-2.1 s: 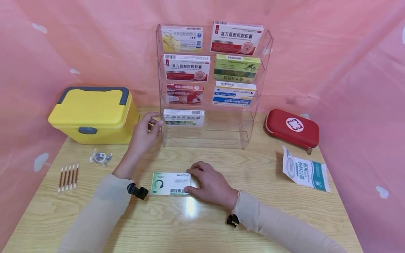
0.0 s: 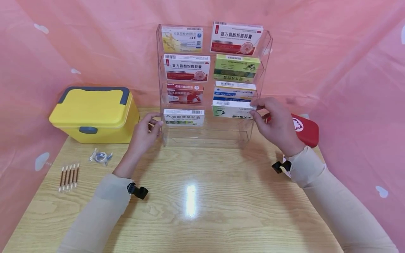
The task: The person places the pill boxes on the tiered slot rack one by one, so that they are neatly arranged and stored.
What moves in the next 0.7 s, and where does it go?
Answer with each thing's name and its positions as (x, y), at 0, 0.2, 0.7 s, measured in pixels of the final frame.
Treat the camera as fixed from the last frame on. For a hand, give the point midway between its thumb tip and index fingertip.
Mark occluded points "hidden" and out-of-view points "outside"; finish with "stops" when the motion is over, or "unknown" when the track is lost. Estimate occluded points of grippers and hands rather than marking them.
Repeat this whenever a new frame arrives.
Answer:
white and green pill box with circular arrow logo: (234, 109) (232, 113) (230, 117)

